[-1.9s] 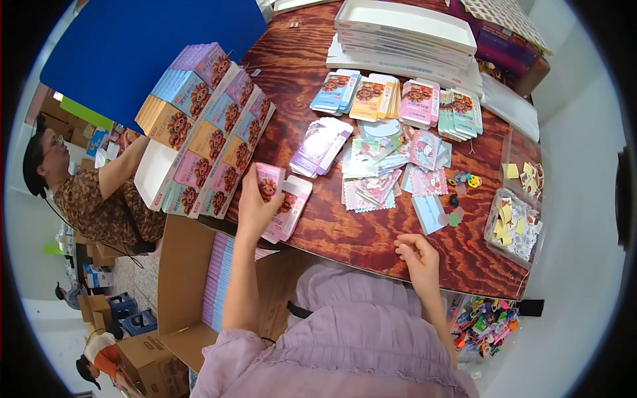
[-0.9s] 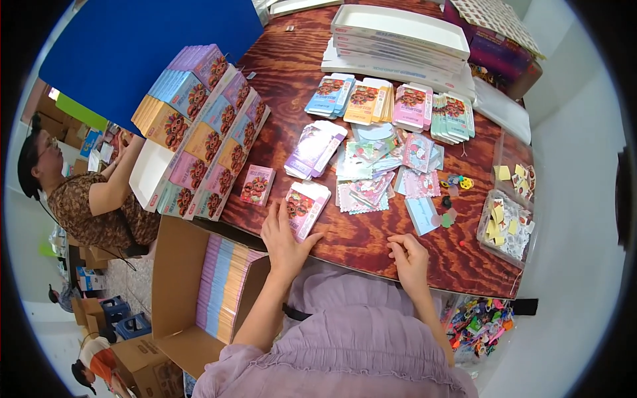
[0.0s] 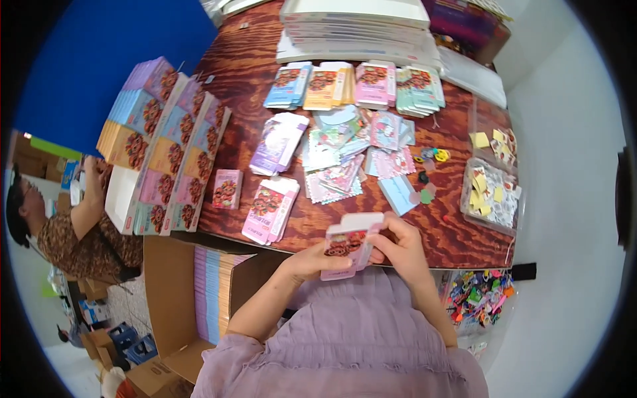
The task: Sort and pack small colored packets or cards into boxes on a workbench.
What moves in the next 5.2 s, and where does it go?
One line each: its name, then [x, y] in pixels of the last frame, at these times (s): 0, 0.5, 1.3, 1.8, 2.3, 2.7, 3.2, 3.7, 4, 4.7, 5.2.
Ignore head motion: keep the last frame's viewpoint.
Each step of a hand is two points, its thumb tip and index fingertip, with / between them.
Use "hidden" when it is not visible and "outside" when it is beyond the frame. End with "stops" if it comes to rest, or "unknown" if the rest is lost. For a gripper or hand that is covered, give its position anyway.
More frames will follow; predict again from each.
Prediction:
pink printed folding box: [350, 245] [359, 242] [374, 238] [375, 243] [374, 251] [377, 228] [343, 210] [348, 214] [346, 215] [344, 216] [356, 212]
pink scalloped card packet: [394, 162] [394, 162] [394, 162] [394, 162] [394, 162] [394, 162] [394, 162] [388, 161] [392, 165] [372, 211] [369, 207]
left hand: [347, 264]/[365, 242] [366, 263]/[370, 241] [357, 243]/[360, 208] [360, 249]/[359, 214] [364, 254]/[363, 210] [353, 235]/[348, 195] [357, 233]/[334, 185] [350, 234]/[335, 193] [350, 235]/[334, 193] [350, 231]/[340, 194] [352, 231]/[344, 192]
right hand: [370, 240]/[369, 226] [370, 253]/[369, 238] [388, 229]/[393, 223] [389, 238]/[387, 228] [389, 241]/[387, 233] [401, 209]/[399, 205] [387, 174]/[404, 154] [386, 179]/[404, 159] [401, 174]/[409, 166] [387, 221]/[391, 216] [370, 218]/[382, 209]

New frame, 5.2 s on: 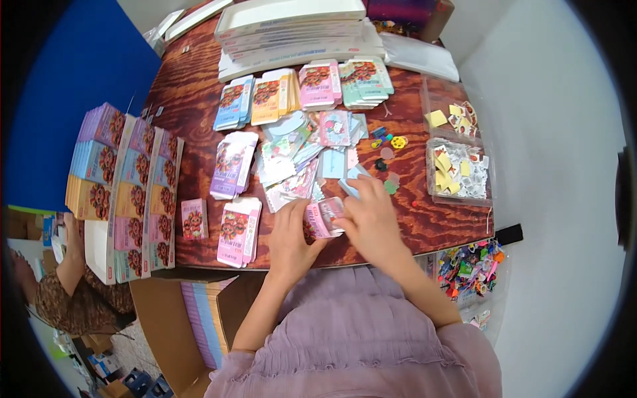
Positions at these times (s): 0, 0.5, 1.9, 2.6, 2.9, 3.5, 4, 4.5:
pink printed folding box: [322, 219] [313, 220] [302, 220] [316, 246] [329, 237] [335, 217] [305, 223] [339, 249]
bunch of colorful trinkets: hidden hidden hidden hidden hidden [481, 283] [491, 287] [506, 284]
left hand: [323, 238]/[306, 202] [315, 238]/[295, 205] [317, 229]/[293, 200] [328, 255]/[302, 231] [345, 254]/[318, 223] [335, 241]/[321, 196] [314, 246]/[299, 209] [347, 272]/[334, 230]
right hand: [337, 221]/[347, 211] [386, 119]/[391, 119] [455, 287]/[466, 290] [467, 276]/[482, 276] [470, 275]/[481, 276] [477, 285]/[485, 278] [487, 283]/[497, 275] [503, 283]/[511, 272]

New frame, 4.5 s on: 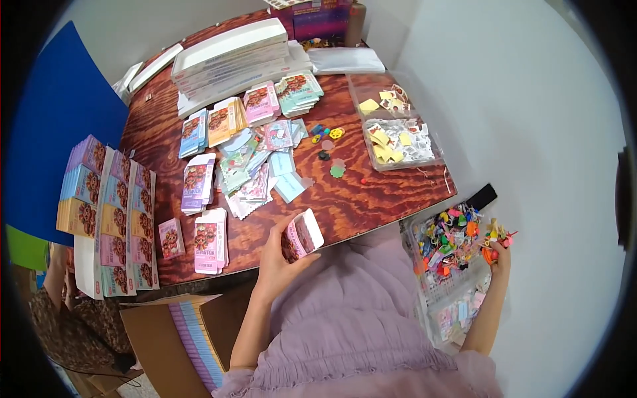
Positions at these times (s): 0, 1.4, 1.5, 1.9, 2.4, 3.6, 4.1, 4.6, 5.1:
pink printed folding box: [302, 236] [299, 238] [297, 239] [306, 234] [295, 230] [290, 233] [291, 228] stops
bunch of colorful trinkets: [495, 242] [333, 133] stops
yellow cord bracelet: hidden hidden hidden hidden [350, 172] [349, 172] [319, 203] [297, 213] [282, 209]
left hand: [316, 256]/[293, 218] [315, 257]/[289, 221] [314, 257]/[289, 222] [319, 251]/[293, 217] [310, 246]/[284, 213] [298, 249]/[275, 214] [305, 244]/[276, 215] [302, 238]/[274, 211] [305, 237]/[275, 211]
right hand: [492, 243]/[497, 230] [340, 123]/[339, 115] [339, 112]/[336, 109] [340, 120]/[338, 116] [347, 162]/[342, 155] [346, 168]/[352, 163] [313, 194]/[305, 186] [290, 204]/[282, 194] [286, 199]/[277, 190]

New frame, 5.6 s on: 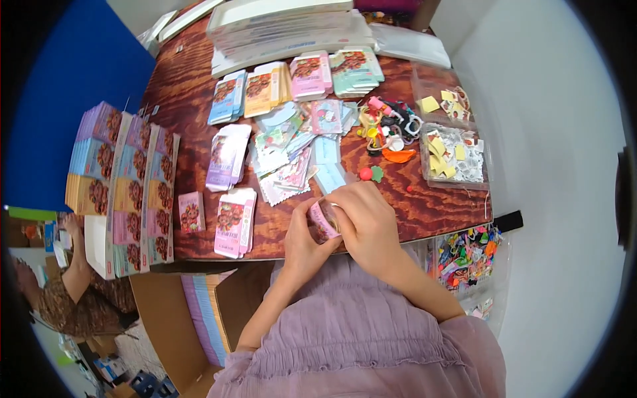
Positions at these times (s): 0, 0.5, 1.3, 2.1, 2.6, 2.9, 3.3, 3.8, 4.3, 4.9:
pink printed folding box: [323, 221] [316, 223] [309, 221] [307, 221] [306, 225] [303, 225] [309, 224] stops
small white sticker packets: hidden hidden hidden hidden hidden hidden hidden [464, 154] [462, 153] [315, 216]
left hand: [339, 233]/[313, 201] [333, 241]/[307, 198] [329, 241]/[305, 200] [326, 243]/[301, 204] [324, 246]/[299, 207] [323, 247]/[297, 209] [326, 245]/[299, 207] [331, 245]/[308, 205] [334, 242]/[310, 204] [326, 237]/[301, 204]
right hand: [339, 206]/[335, 197] [454, 169]/[454, 167] [473, 159]/[473, 159] [467, 163]/[468, 160] [468, 160]/[468, 159] [464, 154]/[465, 150] [438, 151]/[444, 149] [458, 152]/[459, 150] [459, 150]/[460, 147] [325, 218]/[320, 205]

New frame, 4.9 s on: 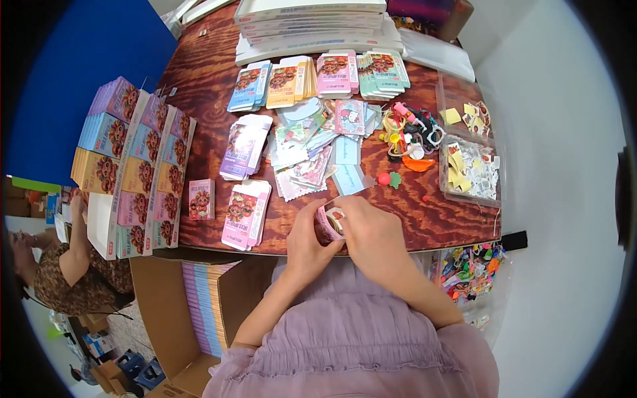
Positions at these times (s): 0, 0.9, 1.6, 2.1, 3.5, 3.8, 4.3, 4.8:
pink printed folding box: [329, 224] [322, 215] [314, 214] [347, 222] [353, 238] [348, 228] [350, 236] [348, 238]
small white sticker packets: [335, 216] [332, 213] [321, 219] hidden hidden hidden hidden hidden
left hand: [340, 238]/[320, 201] [336, 227]/[309, 197] [337, 225]/[300, 194] [348, 238]/[323, 202] [344, 242]/[336, 207] [338, 233]/[324, 200] [341, 241]/[338, 211] [336, 238]/[331, 209]
right hand: [345, 219]/[342, 206] [341, 221]/[333, 197] [333, 240]/[332, 223] [361, 209]/[367, 193] [365, 223]/[363, 214] [371, 216]/[371, 201] [366, 222]/[366, 213] [363, 223]/[363, 217]

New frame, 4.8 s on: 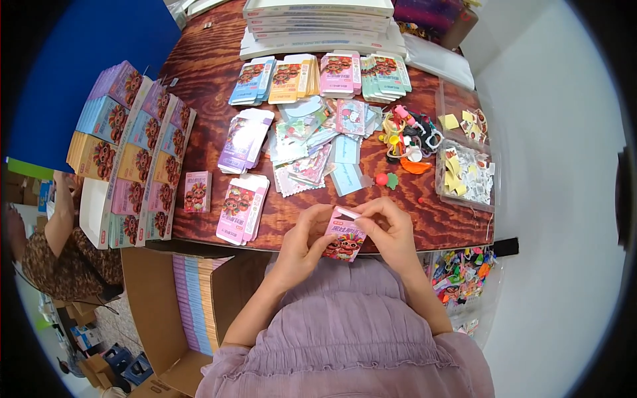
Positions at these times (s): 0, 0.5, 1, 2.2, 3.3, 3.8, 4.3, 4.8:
pink printed folding box: [344, 236] [342, 242] [347, 244] [345, 237] [341, 244] [341, 248] [304, 218] [193, 188]
left hand: [333, 235]/[328, 205] [332, 236]/[330, 214] [337, 240]/[333, 209] [333, 235]/[332, 207] [328, 229]/[333, 209] [336, 229]/[337, 215] [309, 241]/[274, 197] [252, 209]/[224, 186]
right hand: [360, 221]/[360, 215] [355, 224]/[355, 220] [357, 223]/[357, 222] [364, 222]/[367, 211] [363, 227]/[363, 226] [357, 229]/[351, 223] [324, 210]/[320, 197] [328, 226]/[321, 222]

